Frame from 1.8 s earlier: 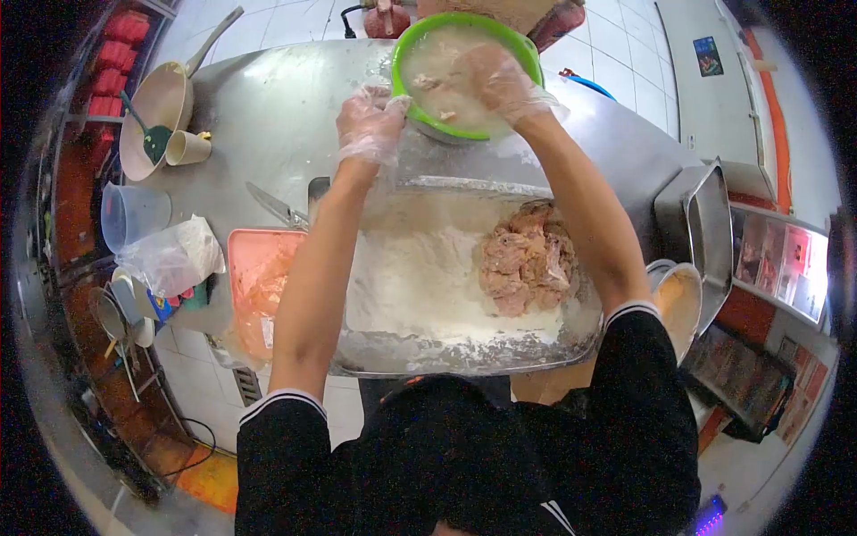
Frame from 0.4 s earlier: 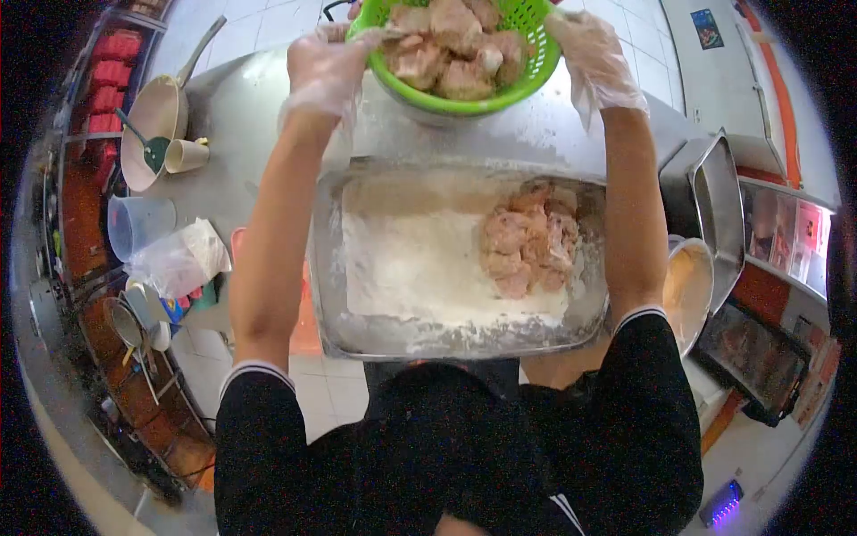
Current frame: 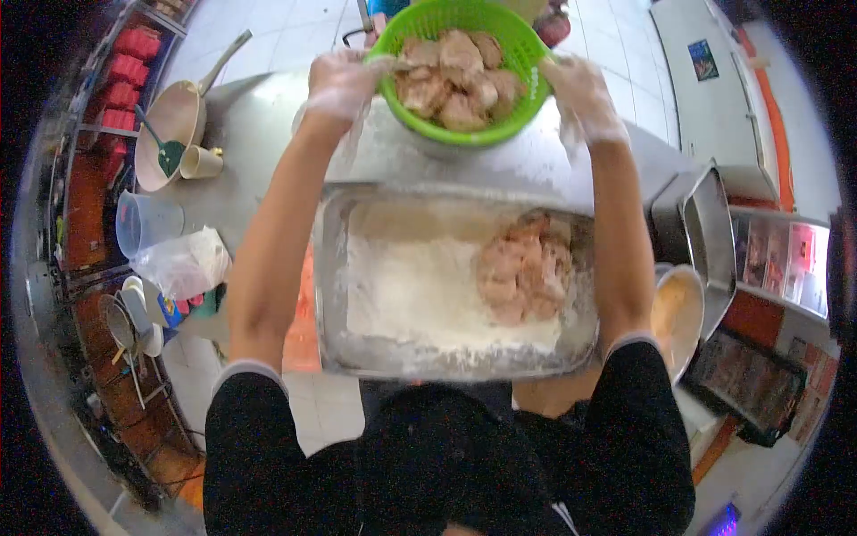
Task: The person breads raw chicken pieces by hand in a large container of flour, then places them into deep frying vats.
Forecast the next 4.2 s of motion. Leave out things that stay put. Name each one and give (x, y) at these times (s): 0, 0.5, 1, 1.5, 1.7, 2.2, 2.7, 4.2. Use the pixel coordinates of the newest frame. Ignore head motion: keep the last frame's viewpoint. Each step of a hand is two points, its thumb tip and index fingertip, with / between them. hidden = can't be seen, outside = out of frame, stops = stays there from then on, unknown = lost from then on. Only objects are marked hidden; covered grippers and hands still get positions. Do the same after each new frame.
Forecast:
green plastic colander: (463, 70) (462, 137) (472, 271) (470, 64) (462, 88) stops
batch of wet chicken pieces: (455, 79) (459, 129) (461, 322) (456, 303) stops
clear plastic flour bag, partly full: (186, 264) (186, 264) (186, 264) (186, 264) (186, 264) (175, 276) (337, 518) (520, 320)
left hand: (386, 63)/(369, 63) (373, 152)/(367, 131) (385, 304)/(379, 306) (232, 210)/(220, 183) (196, 245)/(204, 242) (163, 260)/(160, 267) outside (499, 361)/(490, 341)
right hand: (540, 69)/(549, 65) (552, 178)/(561, 159) (548, 305)/(549, 305) (524, 100)/(529, 86) (538, 132)/(569, 108) (458, 405)/(462, 392) (474, 475)/(441, 409) (556, 363)/(591, 304)

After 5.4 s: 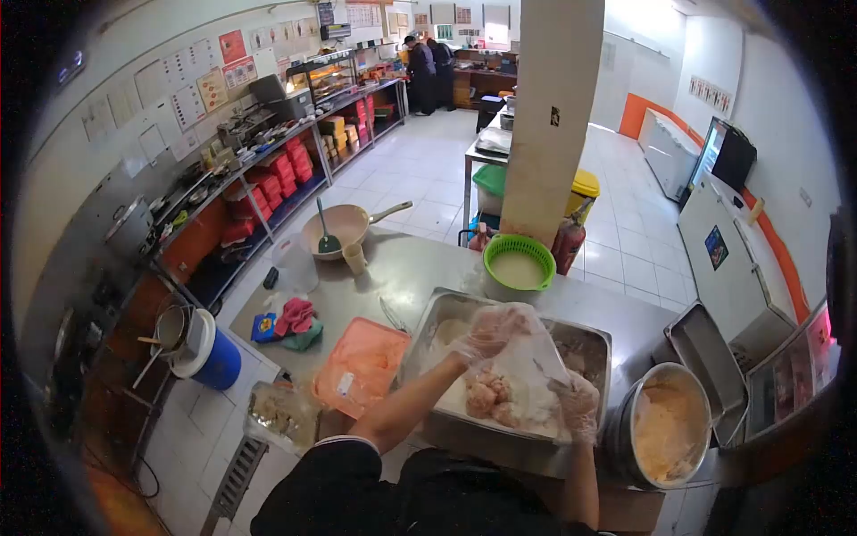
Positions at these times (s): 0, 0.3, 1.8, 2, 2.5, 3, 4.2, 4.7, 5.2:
clear plastic flour bag, partly full: (525, 359) (536, 362) (522, 342) (521, 351) (520, 403) hidden hidden hidden hidden
left hand: (523, 326)/(529, 316) (524, 318)/(536, 308) (521, 299)/(525, 291) (528, 306)/(535, 302) (457, 363)/(456, 341) outside unknown
right hand: (555, 380)/(561, 373) (564, 379)/(567, 367) (563, 376)/(565, 371) (566, 397)/(575, 385) outside unknown

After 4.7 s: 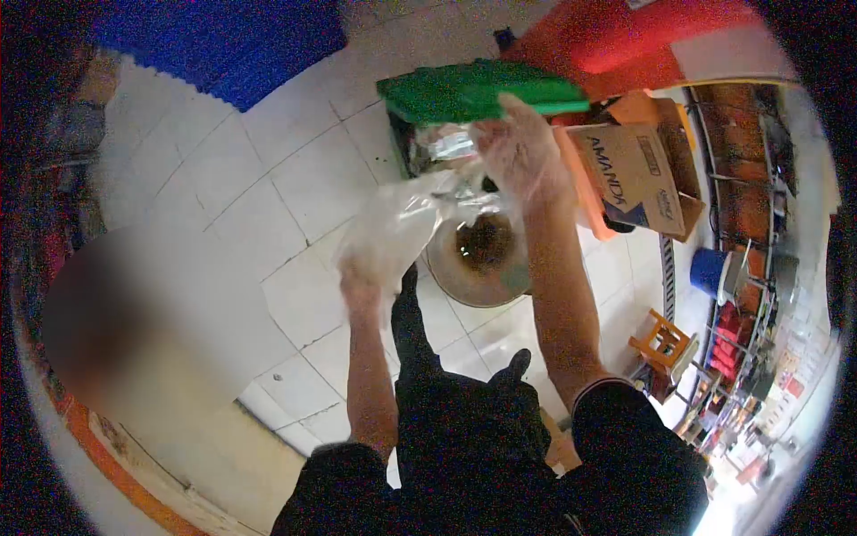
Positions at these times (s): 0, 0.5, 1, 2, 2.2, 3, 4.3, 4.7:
green trash bin lid: (479, 91) (418, 139) stops
black plastic bag: hidden hidden hidden (563, 502) (557, 501) (565, 498) (582, 510) (570, 502)
left hand: (365, 258)/(356, 247) (426, 276)/(418, 266) (566, 370)/(555, 360) (561, 504)/(557, 497) (569, 506)/(567, 499) (574, 500)/(567, 494) (573, 512)/(569, 513) (570, 507)/(566, 505)
right hand: (513, 107)/(504, 103) (558, 389)/(559, 385) (579, 492)/(574, 489) (562, 512)/(559, 512) (560, 490)/(555, 488) (559, 497)/(555, 496) (574, 515)/(572, 517) (559, 511)/(554, 511)

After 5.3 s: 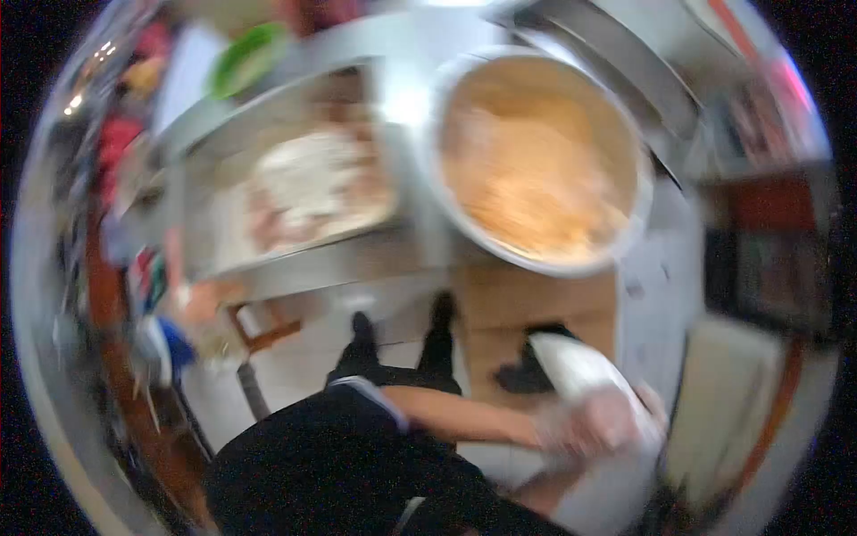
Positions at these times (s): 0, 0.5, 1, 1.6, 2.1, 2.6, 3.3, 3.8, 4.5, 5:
clear plastic flour bag, full: (589, 382) (183, 289) (131, 248) (147, 243) (140, 250) (153, 252) (99, 211) (259, 151) (338, 104) (291, 155)
steel kitchen knife: hidden (85, 296) (181, 206) (122, 229) (111, 239) (174, 187) hidden hidden (185, 187) (185, 187)
left hand: (609, 434)/(612, 426) (134, 342)/(136, 332) (101, 265)/(107, 263) (115, 241)/(118, 246) (114, 249)/(117, 251) (122, 240)/(121, 242) (46, 240)/(43, 228) (149, 180)/(156, 166) (265, 98)/(273, 98) (213, 171)/(219, 171)
right hand: (642, 398)/(653, 381) (119, 320)/(144, 238) (207, 204)/(211, 199) (136, 232)/(147, 226) (119, 239)/(128, 231) (184, 200)/(190, 202) (120, 200)/(108, 249) (259, 161)/(280, 146) (239, 115)/(268, 69) (214, 162)/(240, 129)

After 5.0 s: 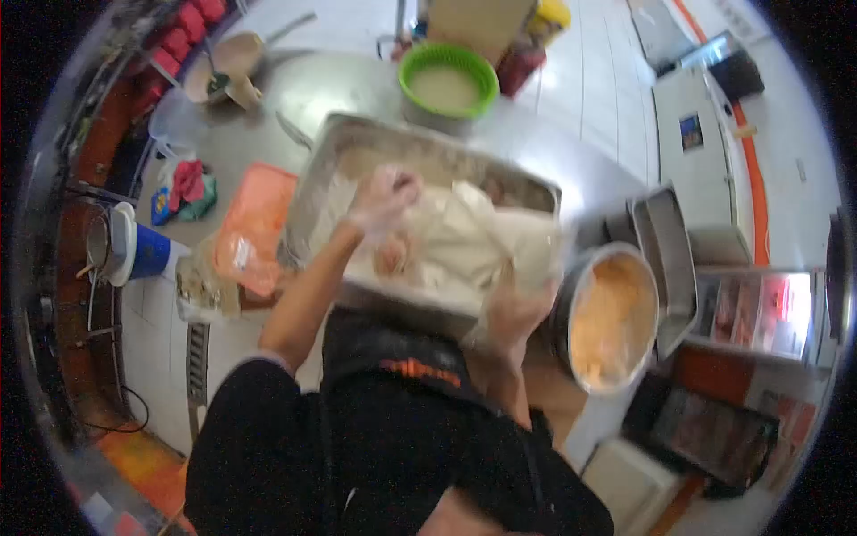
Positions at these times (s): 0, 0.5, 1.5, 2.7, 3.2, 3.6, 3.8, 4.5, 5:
batch of wet chicken pieces: (404, 248) (404, 248) (404, 248) (444, 234) (441, 227) (443, 229) (429, 258) (428, 198) (435, 204)
clear plastic flour bag, full: (498, 239) (503, 235) (232, 187) stops
left hand: (419, 191)/(419, 192) (477, 152)/(474, 145) (178, 118)/(178, 117) (434, 202)/(445, 216) (422, 185)/(412, 182) (406, 193)/(410, 197) (392, 221)/(402, 227) (385, 190)/(383, 181) (410, 176)/(411, 181)
right hand: (507, 245)/(535, 236) (554, 272)/(556, 263) (256, 208)/(238, 219) (484, 219)/(474, 227) (484, 183)/(481, 196) (500, 212)/(493, 220) (487, 251)/(486, 263) (491, 219)/(495, 213) (476, 184)/(462, 186)

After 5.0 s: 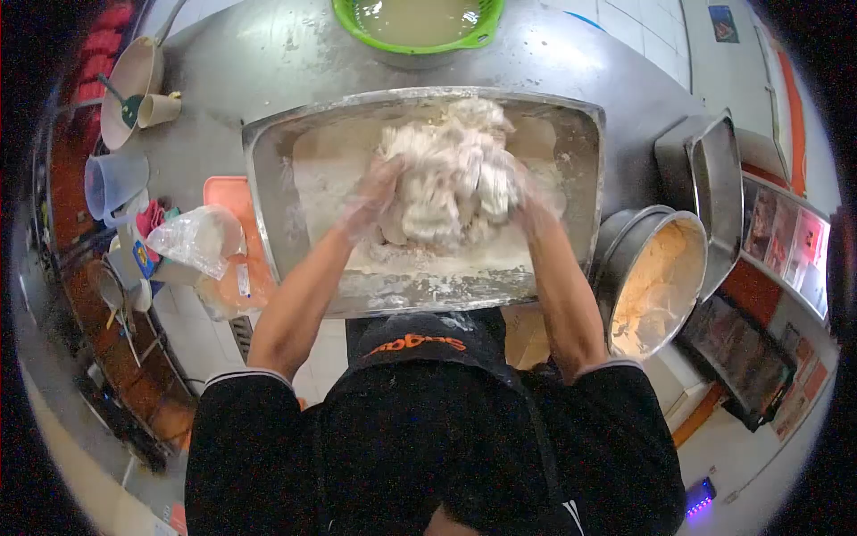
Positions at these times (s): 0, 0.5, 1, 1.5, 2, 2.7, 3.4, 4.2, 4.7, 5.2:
batch of wet chicken pieces: (442, 174) (428, 240) (425, 177) (436, 171) (423, 215) (409, 165) (420, 189) (432, 187) (414, 164) (430, 221)
left hand: (399, 156)/(403, 148) (385, 199)/(402, 206) (354, 172)/(341, 160) (393, 124)/(405, 128) (353, 199)/(376, 206) (362, 184)/(353, 169) (348, 212)/(368, 182) (336, 175)/(341, 157) (355, 159)/(354, 148) (410, 200)/(420, 179)
right hand: (494, 148)/(475, 143) (473, 200)/(457, 205) (503, 170)/(502, 161) (460, 123)/(471, 119) (498, 197)/(488, 200) (494, 168)/(496, 149) (498, 204)/(490, 171) (508, 160)/(518, 140) (464, 136)/(458, 138) (462, 201)/(464, 189)

